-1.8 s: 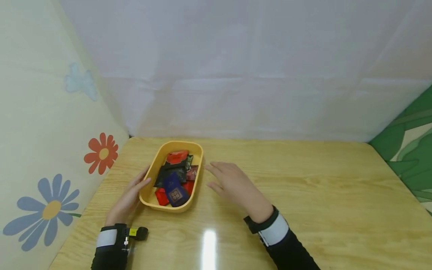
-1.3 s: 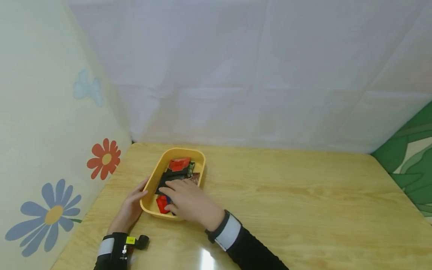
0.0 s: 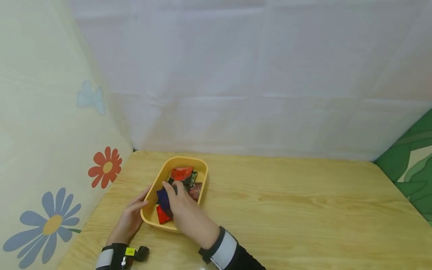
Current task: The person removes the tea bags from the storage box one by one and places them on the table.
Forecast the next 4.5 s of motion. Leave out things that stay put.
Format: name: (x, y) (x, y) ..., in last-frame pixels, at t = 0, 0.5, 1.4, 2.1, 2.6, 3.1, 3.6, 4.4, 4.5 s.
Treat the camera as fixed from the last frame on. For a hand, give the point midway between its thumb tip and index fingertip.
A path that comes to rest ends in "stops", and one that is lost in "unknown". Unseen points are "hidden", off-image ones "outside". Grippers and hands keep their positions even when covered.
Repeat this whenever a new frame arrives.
dark blue tea bag: (164, 200) (148, 206) (195, 176) (213, 162) (228, 168) (233, 170) (228, 176) (232, 181) (232, 181)
right hand: (179, 196) (162, 210) (198, 186) (225, 167) (240, 176) (244, 176) (239, 183) (224, 175) (221, 175)

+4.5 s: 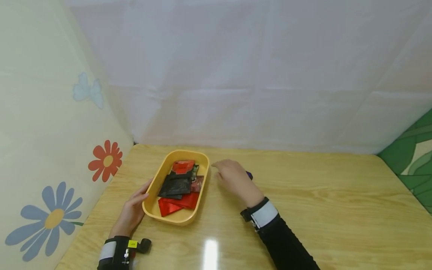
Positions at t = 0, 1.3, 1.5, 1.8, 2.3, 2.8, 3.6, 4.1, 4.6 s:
red and black tea bag: (183, 167) (183, 167) (183, 167) (183, 167) (173, 168) (173, 167) (180, 169) (188, 179) (228, 174)
right hand: (222, 170) (179, 175) (183, 177) (185, 180) (190, 174) (190, 173) (193, 173) (204, 179) (240, 173)

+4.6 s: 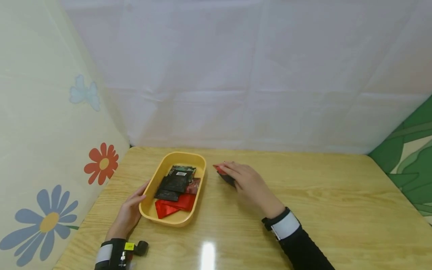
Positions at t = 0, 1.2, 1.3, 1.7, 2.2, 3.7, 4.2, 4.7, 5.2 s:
red and black tea bag: (225, 175) (257, 175) (258, 175) (259, 178) (260, 179) hidden (260, 178) stops
right hand: (236, 173) (268, 175) (268, 176) (264, 180) (263, 182) (244, 172) (217, 170) (197, 179) (182, 185)

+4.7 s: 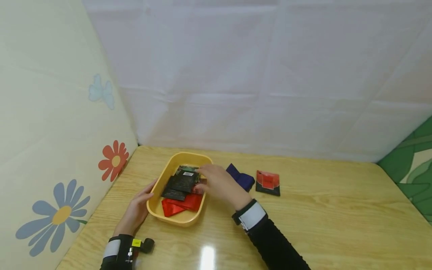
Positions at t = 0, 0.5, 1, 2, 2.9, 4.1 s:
black tea bag: (184, 181) (184, 181) (180, 183) (178, 187) (204, 191) (248, 180)
right hand: (204, 180) (189, 185) (188, 185) (187, 187) (211, 197) (256, 185)

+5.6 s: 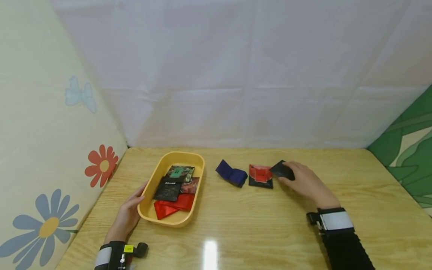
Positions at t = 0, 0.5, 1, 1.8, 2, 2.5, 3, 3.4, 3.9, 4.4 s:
right hand: (290, 171) (294, 176) (296, 177) (288, 171) (279, 169) (236, 166) (204, 173) (191, 175) (182, 179) (184, 181)

